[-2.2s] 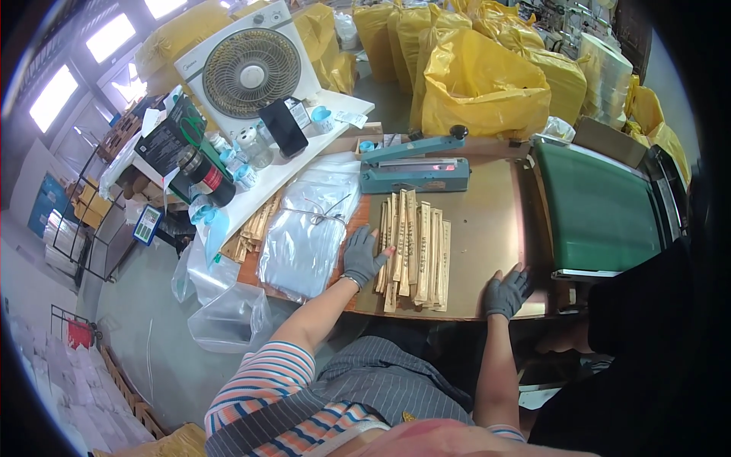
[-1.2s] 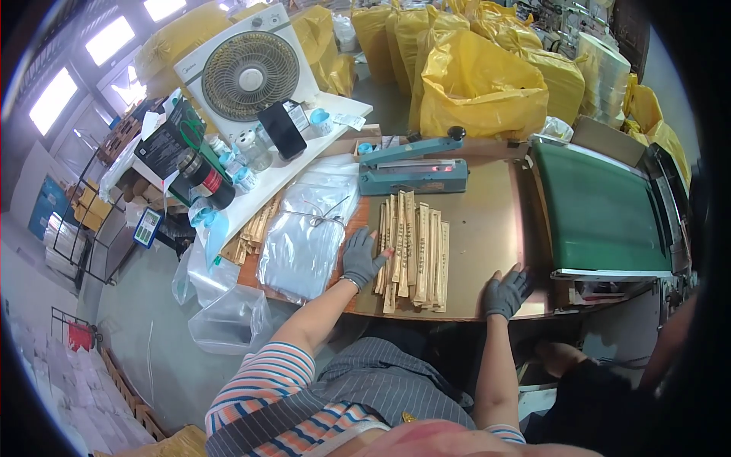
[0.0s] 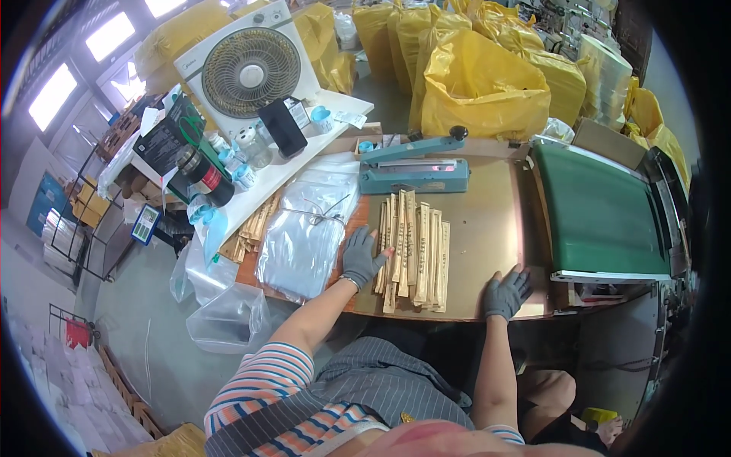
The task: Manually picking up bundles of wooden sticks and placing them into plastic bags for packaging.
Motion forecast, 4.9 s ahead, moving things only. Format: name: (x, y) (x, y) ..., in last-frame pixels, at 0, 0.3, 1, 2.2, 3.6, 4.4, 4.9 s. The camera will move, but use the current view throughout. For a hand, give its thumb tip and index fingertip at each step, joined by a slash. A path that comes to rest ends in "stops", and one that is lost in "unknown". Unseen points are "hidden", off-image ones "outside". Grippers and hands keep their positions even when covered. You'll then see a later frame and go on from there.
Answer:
left hand: (389, 251)/(373, 231) (386, 251)/(370, 232) (371, 240)/(359, 223) (376, 243)/(364, 225) (376, 242)/(365, 225) unknown

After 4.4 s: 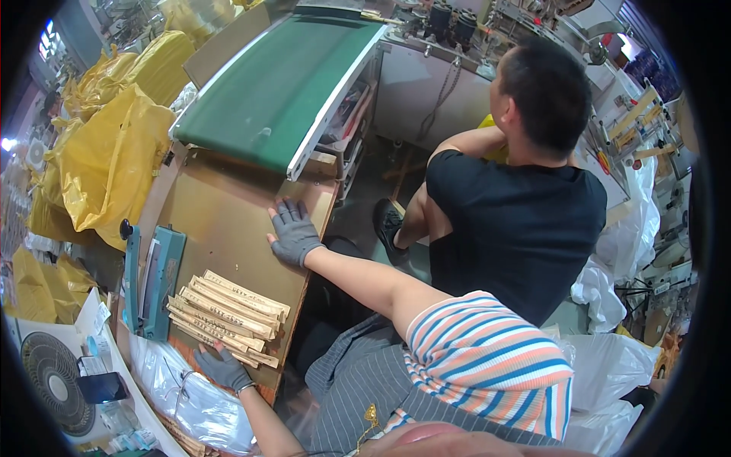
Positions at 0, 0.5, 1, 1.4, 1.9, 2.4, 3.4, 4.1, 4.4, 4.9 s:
right hand: (270, 237)/(275, 208) (274, 233)/(278, 205) (284, 226)/(286, 198) stops

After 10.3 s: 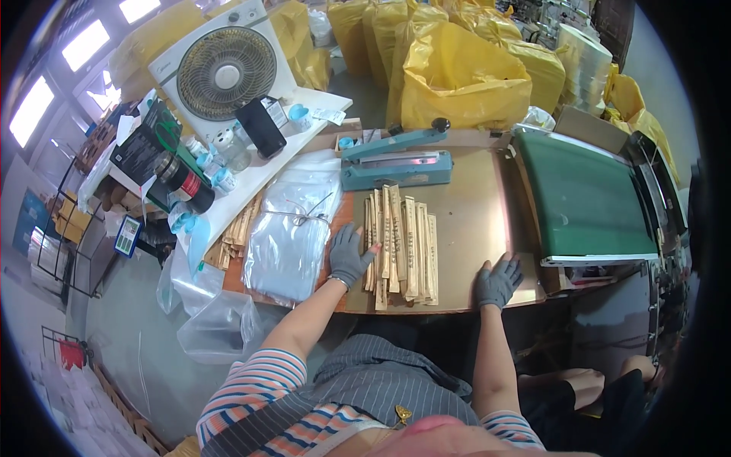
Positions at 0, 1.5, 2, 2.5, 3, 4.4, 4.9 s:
left hand: (376, 246)/(359, 228) (375, 247)/(358, 230) (376, 248)/(358, 230) (375, 247)/(357, 230) (361, 249)/(351, 233) (357, 236)/(344, 221) (356, 236)/(344, 221)

